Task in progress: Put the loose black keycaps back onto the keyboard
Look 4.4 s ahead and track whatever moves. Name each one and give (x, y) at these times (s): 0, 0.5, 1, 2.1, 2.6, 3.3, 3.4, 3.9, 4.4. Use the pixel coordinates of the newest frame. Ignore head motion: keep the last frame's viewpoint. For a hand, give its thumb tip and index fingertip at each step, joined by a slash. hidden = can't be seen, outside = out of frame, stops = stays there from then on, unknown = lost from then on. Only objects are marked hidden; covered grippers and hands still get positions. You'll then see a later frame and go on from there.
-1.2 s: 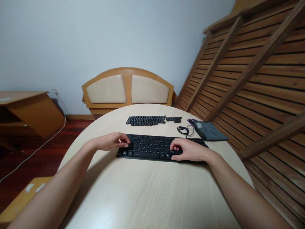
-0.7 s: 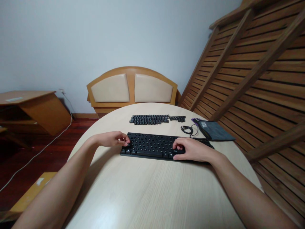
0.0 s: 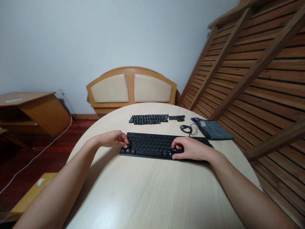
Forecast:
small black keycap: (135, 123) (135, 123) (135, 123) (135, 123) (136, 123) (135, 125) (134, 127) (123, 128) (120, 128)
left hand: (127, 147)/(128, 147) (128, 148)/(126, 150) (127, 149)/(126, 149) (133, 128)/(134, 124) (133, 128)/(134, 120) (133, 127)/(136, 126) (132, 127)/(135, 127) (129, 128)/(128, 128) (126, 128)/(126, 127)
right hand: (173, 157)/(174, 150) (168, 164)/(161, 139) stops

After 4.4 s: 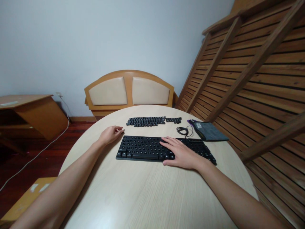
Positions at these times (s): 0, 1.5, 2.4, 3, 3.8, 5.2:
small black keycap: (118, 130) (129, 149) stops
left hand: (123, 131)/(123, 130) (130, 151)/(132, 151) (130, 152)/(131, 151) (130, 151)/(129, 151) (130, 149)/(129, 149) (131, 128)/(132, 126)

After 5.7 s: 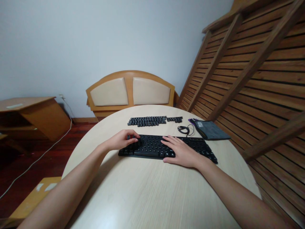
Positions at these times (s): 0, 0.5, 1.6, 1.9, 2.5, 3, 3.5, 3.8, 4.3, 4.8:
small black keycap: (135, 139) (134, 145) stops
left hand: (137, 141)/(139, 140) (135, 149)/(136, 148) (134, 149)/(135, 148) (135, 149)/(135, 148) (134, 149)/(135, 148) (135, 150)/(135, 149) (137, 147)/(135, 149) (135, 148)/(134, 142) (136, 147)/(135, 142) (136, 143)/(135, 140)
right hand: (164, 162)/(161, 141) (164, 161)/(161, 142) (176, 158)/(165, 144) (176, 158)/(166, 144) (176, 158)/(167, 145) (176, 158)/(166, 145) (175, 158)/(167, 145) stops

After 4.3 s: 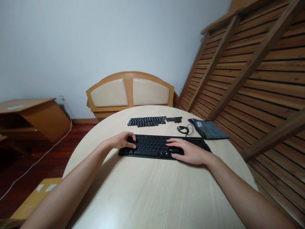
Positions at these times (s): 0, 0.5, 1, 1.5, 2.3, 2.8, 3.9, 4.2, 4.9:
small black keycap: (139, 126) (139, 126) (137, 126) (136, 127) (140, 141) (138, 147) stops
left hand: (136, 147)/(135, 142) (136, 143)/(135, 140) (136, 127)/(137, 125) (136, 128)/(137, 127) (139, 143)/(143, 141) (138, 149)/(140, 148) (137, 148)/(139, 148) (138, 148)/(140, 150) (141, 147)/(138, 148)

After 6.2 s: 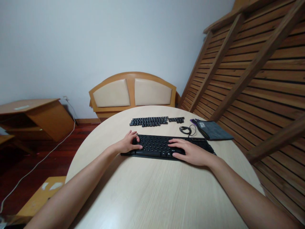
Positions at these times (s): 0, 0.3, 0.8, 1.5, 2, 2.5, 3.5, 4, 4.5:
small black keycap: (143, 126) (143, 126) (142, 125) (139, 128) (144, 140) (143, 145) (144, 148) stops
left hand: (142, 147)/(137, 143) (141, 145)/(138, 141) (140, 129)/(141, 125) (139, 129)/(139, 128) (143, 141)/(146, 139) (143, 146)/(145, 146) (144, 148)/(147, 150) (144, 148)/(147, 150) (144, 151)/(143, 152)

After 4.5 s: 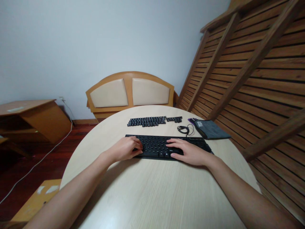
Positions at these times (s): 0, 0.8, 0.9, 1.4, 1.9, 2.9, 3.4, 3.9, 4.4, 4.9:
small black keycap: (143, 126) (143, 126) (143, 126) (143, 126) (142, 129) (143, 128) (146, 145) (146, 148) stops
left hand: (141, 151)/(141, 153) (144, 147)/(142, 149) (143, 139)/(142, 141) (142, 130)/(144, 129) (140, 130)/(142, 131) (142, 130)/(145, 129) (146, 146)/(149, 146) (145, 149)/(148, 148) (146, 149)/(149, 151) (146, 155)/(146, 154)

